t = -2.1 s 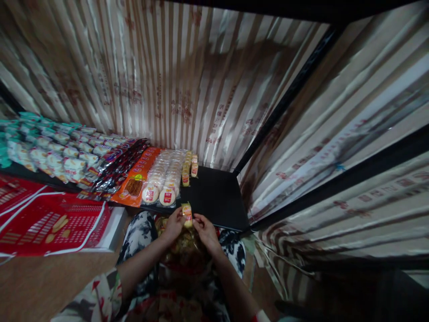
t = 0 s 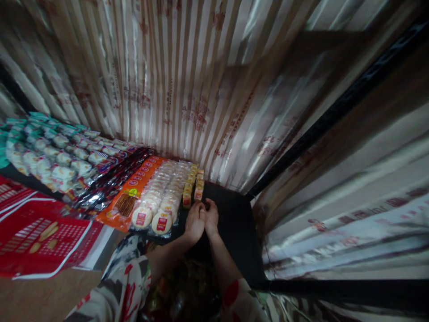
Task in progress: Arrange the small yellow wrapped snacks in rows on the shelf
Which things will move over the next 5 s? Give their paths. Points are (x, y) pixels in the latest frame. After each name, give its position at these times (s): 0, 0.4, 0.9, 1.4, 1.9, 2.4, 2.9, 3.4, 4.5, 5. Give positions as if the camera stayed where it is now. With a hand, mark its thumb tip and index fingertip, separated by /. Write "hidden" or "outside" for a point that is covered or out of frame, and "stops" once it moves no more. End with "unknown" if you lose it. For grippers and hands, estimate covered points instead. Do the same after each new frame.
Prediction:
small yellow wrapped snack: hidden hidden hidden (169, 271) (187, 252) (199, 213) (198, 200) stops
left hand: (202, 212)/(203, 205) (189, 262)/(195, 250) (154, 288)/(163, 275) (159, 275)/(174, 260) (177, 253)/(184, 237) (196, 230)/(199, 220) (197, 217)/(199, 208) (197, 217)/(200, 209) (162, 269)/(162, 252) (158, 258)/(160, 244)
right hand: (203, 204)/(206, 200) (197, 241)/(193, 236) (164, 289)/(160, 276) (171, 283)/(171, 266) (186, 262)/(186, 254) (199, 219)/(200, 217) (199, 207)/(199, 205) (200, 209)/(199, 206) (169, 273)/(163, 262) (171, 262)/(167, 255)

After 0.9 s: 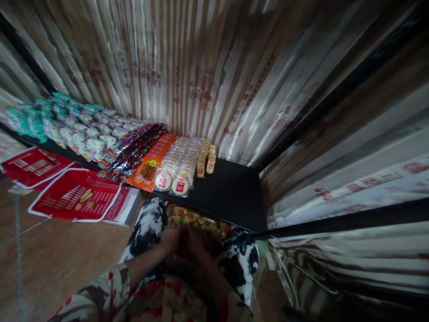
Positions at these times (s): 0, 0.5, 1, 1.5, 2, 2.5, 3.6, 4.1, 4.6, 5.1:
small yellow wrapped snack: hidden (189, 222) (203, 208) (213, 180) (212, 171) stops
small yellow wrapped snack: hidden hidden hidden hidden hidden hidden hidden (183, 211) (189, 215) (202, 214)
left hand: (177, 233)/(183, 226) (182, 222)/(193, 213) (196, 206)/(202, 195) (212, 191)/(213, 184) (212, 182)/(213, 176) (211, 182)/(214, 177) (182, 221)/(181, 210) (178, 215)/(178, 206) (182, 219)/(182, 211) (196, 216)/(200, 213)
right hand: (185, 234)/(181, 226) (192, 228)/(190, 218) (204, 212)/(204, 208) (213, 184)/(214, 183) (213, 175)/(213, 174) (213, 177)/(213, 175) (188, 224)/(183, 217) (189, 218)/(185, 213) (194, 224)/(193, 218) (203, 224)/(199, 221)

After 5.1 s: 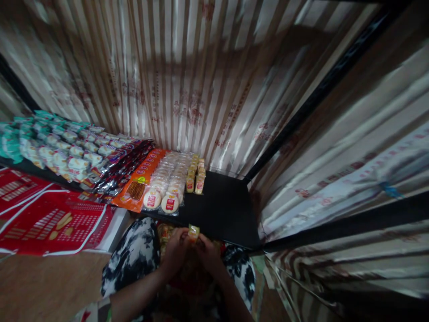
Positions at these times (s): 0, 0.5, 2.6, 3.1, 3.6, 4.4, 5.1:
small yellow wrapped snack: (193, 233) (202, 198) (199, 186) (198, 187) (197, 185) stops
left hand: (186, 236)/(190, 232) (198, 207)/(199, 197) (200, 202)/(202, 193) (198, 204)/(201, 193) (197, 205)/(200, 192) (199, 203)/(201, 189) (200, 202)/(201, 188)
right hand: (193, 245)/(190, 241) (202, 203)/(201, 198) (205, 179)/(203, 176) (206, 176)/(203, 172) unknown

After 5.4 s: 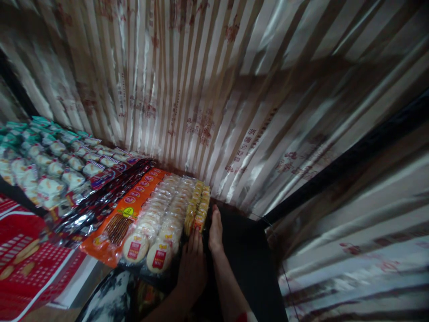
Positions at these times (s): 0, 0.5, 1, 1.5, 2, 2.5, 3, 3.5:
left hand: (197, 255)/(202, 234) (197, 253)/(201, 235) (189, 239)/(186, 222) (187, 226)/(190, 216) (187, 220)/(188, 212) (190, 249)/(193, 230) (195, 245)/(192, 227) (198, 246)/(201, 228)
right hand: (213, 215)/(214, 208) (201, 224)/(206, 214) stops

